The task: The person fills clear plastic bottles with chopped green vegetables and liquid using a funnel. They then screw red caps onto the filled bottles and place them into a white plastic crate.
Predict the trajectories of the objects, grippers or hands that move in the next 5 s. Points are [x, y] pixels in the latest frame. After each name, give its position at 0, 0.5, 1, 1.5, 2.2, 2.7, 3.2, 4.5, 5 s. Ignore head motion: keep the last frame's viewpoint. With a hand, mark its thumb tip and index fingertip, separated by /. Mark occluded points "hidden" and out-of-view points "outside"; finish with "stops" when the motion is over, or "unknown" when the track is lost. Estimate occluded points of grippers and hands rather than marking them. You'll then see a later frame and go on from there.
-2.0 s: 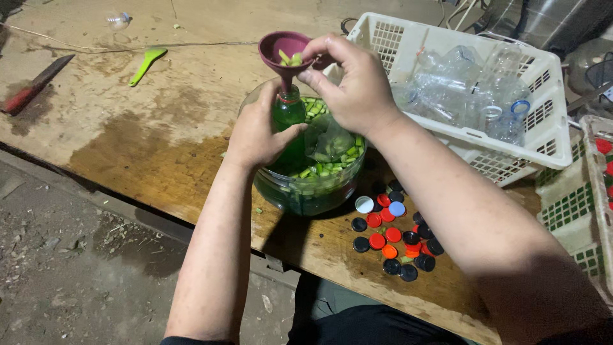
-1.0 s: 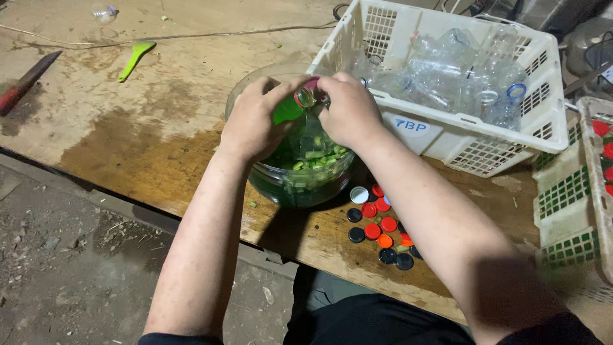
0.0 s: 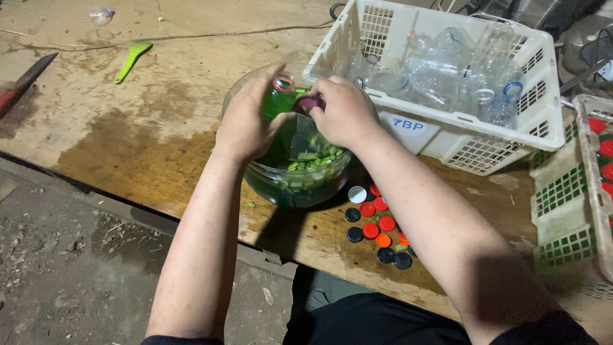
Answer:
plastic bottle of green liquid: [278, 113] [274, 106] [277, 99] [350, 91] [421, 194] [469, 240] [487, 254] outside [605, 176]
red bottle cap: hidden hidden hidden hidden [446, 206] [517, 236] [524, 246] outside outside
left hand: [293, 118]/[282, 63] [292, 106]/[268, 66] [296, 99]/[277, 56] [376, 94]/[358, 38] [441, 209]/[447, 167] [499, 262]/[505, 231] [519, 277]/[526, 253] outside outside
right hand: [314, 111]/[317, 99] [308, 100]/[320, 101] [323, 95]/[326, 84] [378, 183]/[385, 178] [439, 222]/[445, 201] [523, 251]/[512, 224] [520, 258]/[527, 242] outside outside

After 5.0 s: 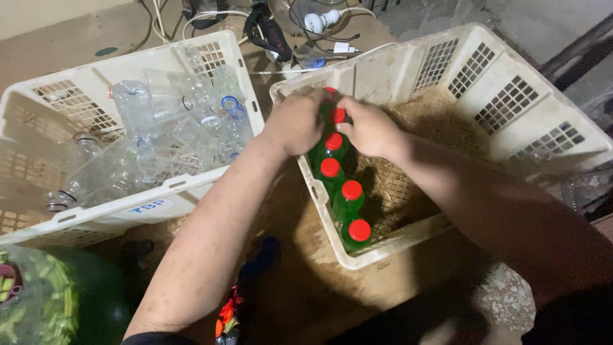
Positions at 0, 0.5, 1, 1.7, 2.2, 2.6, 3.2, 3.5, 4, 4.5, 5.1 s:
empty clear plastic bottle: [136, 110] [136, 110] [136, 110] [136, 110] [136, 110] [136, 110] [136, 110] [145, 112] [140, 110] [128, 98] [99, 102]
empty clear plastic bottle: hidden hidden hidden hidden hidden hidden [151, 136] [158, 144] [172, 120] [188, 91] [178, 103]
left hand: [320, 120]/[329, 97] [316, 110]/[319, 77] [175, 49]/outside [39, 47]/[26, 1] [114, 87]/[115, 69] [144, 106]/[141, 88] [114, 99]/[100, 95] [160, 128]/[127, 102] [158, 128]/[103, 113] [148, 119]/[92, 100] [93, 91]/[66, 88]
right hand: [339, 128]/[342, 111] [331, 105]/[338, 77] [215, 45]/outside [129, 59]/[124, 24] [145, 74]/[151, 58] [173, 103]/[179, 87] [166, 126]/[168, 101] [171, 149]/[165, 122] [167, 107]/[165, 76] [187, 66]/[190, 45] [172, 113]/[179, 84]

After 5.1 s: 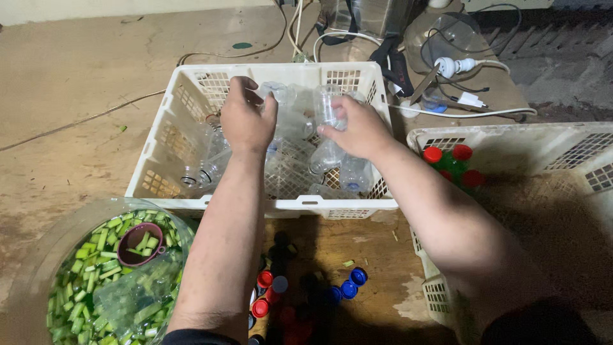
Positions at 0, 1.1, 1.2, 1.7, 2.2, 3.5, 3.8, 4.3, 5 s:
clear bottle with red neck ring: hidden hidden hidden hidden hidden [333, 100] [330, 89] [284, 49] outside
empty clear plastic bottle: [272, 107] [255, 110] [255, 110] [255, 110] hidden hidden hidden hidden hidden
left hand: [270, 96]/[253, 89] [312, 134]/[318, 111] [328, 153]/[337, 124] [323, 163]/[323, 139] [336, 159]/[327, 145] [342, 115]/[336, 83] [342, 106]/[334, 70] [311, 57]/[293, 46] [23, 226]/outside
right hand: [322, 130]/[334, 105] [337, 107]/[340, 105] [340, 112]/[341, 110] [351, 159]/[352, 157] [350, 153]/[351, 149] [338, 102]/[346, 77] [345, 101]/[354, 73] [350, 102]/[347, 88] [264, 154]/[263, 142]

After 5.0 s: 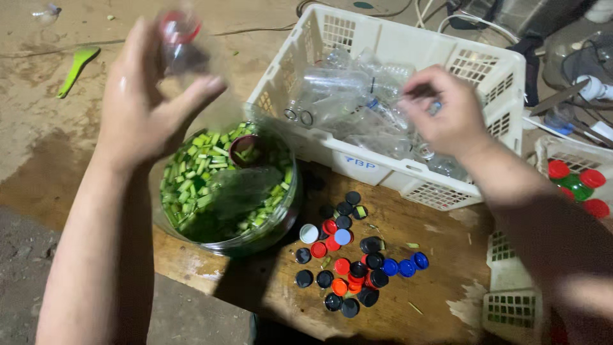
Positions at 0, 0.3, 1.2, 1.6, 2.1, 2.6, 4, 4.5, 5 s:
purple plastic funnel: [247, 150] [247, 150] [249, 162] [221, 139] [204, 118] [192, 131] [230, 134] [231, 125] [222, 135]
clear bottle with red neck ring: [194, 69] [174, 140] [175, 149] [170, 149] [181, 155] [178, 164] [184, 157] stops
left hand: [220, 88]/[185, 32] [190, 139]/[159, 114] [200, 146]/[166, 117] [194, 144]/[162, 120] [207, 156]/[172, 123] [203, 162]/[178, 120] stops
right hand: [400, 104]/[403, 92] [256, 162]/[240, 140] [255, 158]/[243, 151] [233, 139]/[224, 130] [212, 105]/[211, 88] [193, 117]/[191, 104] [237, 129]/[221, 105] [235, 127]/[225, 102] [225, 128]/[213, 104]

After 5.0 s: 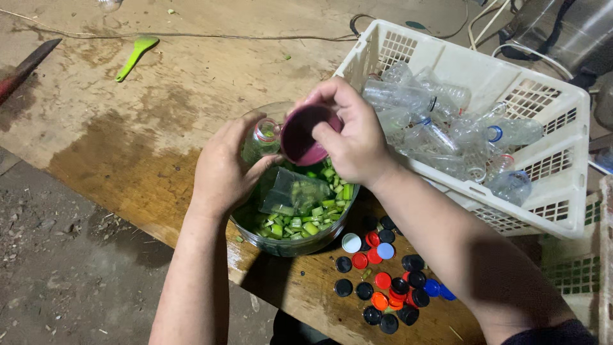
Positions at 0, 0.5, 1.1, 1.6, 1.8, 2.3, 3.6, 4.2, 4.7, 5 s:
purple plastic funnel: [308, 134] [285, 122] [248, 100] [251, 101] [251, 101] [244, 98] [253, 103] [255, 104] stops
clear bottle with red neck ring: [259, 151] [258, 156] [253, 143] [253, 143] [253, 143] [249, 141] [251, 147] stops
clear plastic scoop cup: [295, 194] [295, 194] [295, 194] [290, 197] [291, 191] [289, 177] [286, 72] [288, 70] [285, 70] [282, 70]
left hand: [279, 159]/[262, 116] [283, 162]/[266, 116] [272, 150]/[250, 115] [271, 150]/[249, 115] [272, 151]/[249, 115] [270, 146]/[246, 113] [271, 152]/[249, 113] [271, 154]/[249, 115] stops
right hand: [312, 128]/[309, 104] [284, 114]/[283, 90] [287, 210]/[291, 160] [312, 211]/[294, 175] [320, 208]/[311, 191] [312, 205]/[283, 163] [309, 114]/[286, 9] [313, 111]/[294, 12] [314, 111]/[282, 12] [313, 111]/[278, 12]

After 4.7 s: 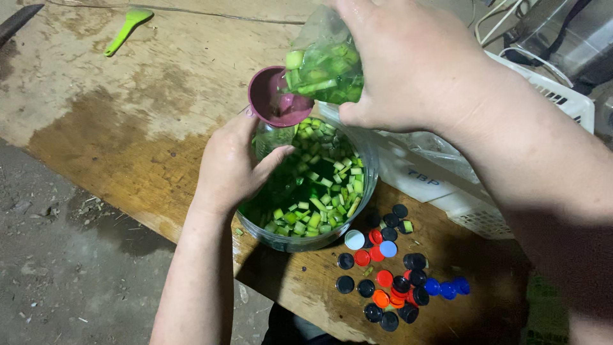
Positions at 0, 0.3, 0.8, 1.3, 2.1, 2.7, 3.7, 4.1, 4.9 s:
clear plastic scoop cup: [325, 60] [322, 61] [322, 60] [316, 63] [318, 61] [338, 72] [314, 181] [308, 190] [336, 95]
right hand: [344, 107]/outside [342, 107]/outside [341, 104]/outside [341, 107]/[321, 11] [341, 103]/[317, 17] [354, 126]/[341, 33] [342, 202]/[320, 181] [327, 212]/[301, 168] [348, 142]/[337, 62]

